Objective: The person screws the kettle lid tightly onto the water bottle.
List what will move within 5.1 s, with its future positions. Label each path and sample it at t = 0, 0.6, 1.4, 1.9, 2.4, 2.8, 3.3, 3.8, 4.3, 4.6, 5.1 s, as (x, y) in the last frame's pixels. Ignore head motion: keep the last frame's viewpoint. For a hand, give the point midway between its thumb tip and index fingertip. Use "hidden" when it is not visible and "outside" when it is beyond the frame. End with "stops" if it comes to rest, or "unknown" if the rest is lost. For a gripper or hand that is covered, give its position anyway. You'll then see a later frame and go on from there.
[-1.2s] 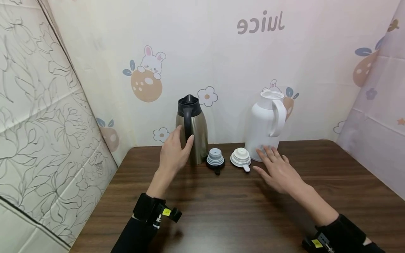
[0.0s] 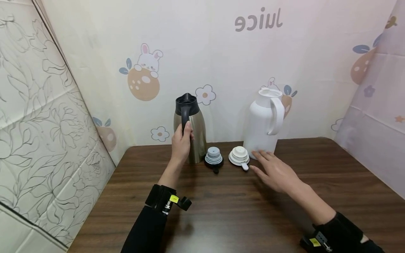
steel thermos jug with black handle: (192, 130) (192, 132) (192, 134) (191, 140) (189, 148) (187, 154) (188, 163) (190, 173) (193, 178) stops
left hand: (197, 126) (191, 128) (186, 127) (180, 134) (172, 141) (165, 147) (157, 149) (156, 156) (157, 161) (158, 159) (161, 157)
right hand: (259, 161) (259, 164) (260, 165) (260, 166) (259, 165) (259, 166) (261, 166) (259, 168) (255, 168) (249, 163) (238, 153)

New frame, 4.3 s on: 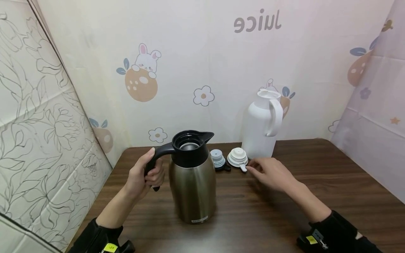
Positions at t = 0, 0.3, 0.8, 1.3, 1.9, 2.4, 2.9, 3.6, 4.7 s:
black lid with grey stopper: (218, 160) (218, 160) (218, 160) (217, 159) (217, 160) (222, 168) (222, 168) (225, 157) (230, 154)
right hand: (254, 169) (248, 164) (237, 155) (221, 151) (218, 160) (225, 166) (226, 169) (228, 155) (230, 150)

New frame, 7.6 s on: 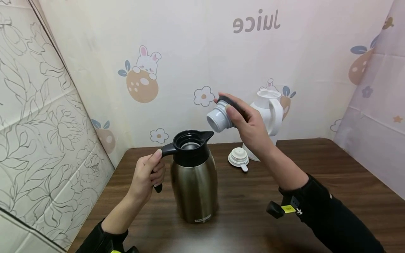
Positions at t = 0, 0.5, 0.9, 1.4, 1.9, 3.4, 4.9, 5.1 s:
black lid with grey stopper: (223, 115) (205, 118) (195, 129) (191, 137) stops
right hand: (230, 102) (206, 109) (190, 125) (184, 137) (183, 140) (191, 142) stops

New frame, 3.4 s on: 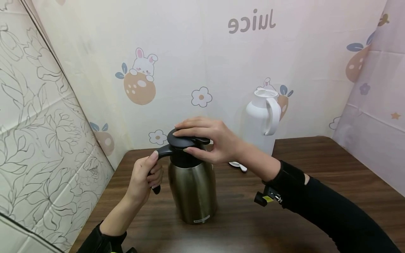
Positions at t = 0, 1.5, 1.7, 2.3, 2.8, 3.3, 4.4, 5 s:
right hand: (187, 143) (189, 143) (188, 143) (188, 142) (184, 145) (182, 146) (175, 140) (173, 144)

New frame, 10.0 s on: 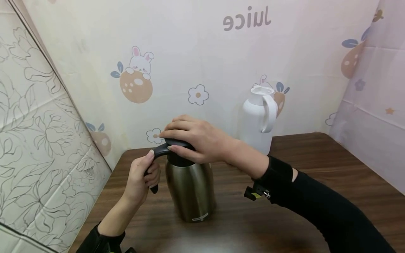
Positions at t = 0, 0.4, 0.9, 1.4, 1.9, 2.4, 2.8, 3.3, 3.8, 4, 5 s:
black lid with grey stopper: hidden (172, 141) (179, 140) (180, 140) (180, 141) (178, 141) (181, 141) (179, 141) (176, 141) (180, 141) (173, 141)

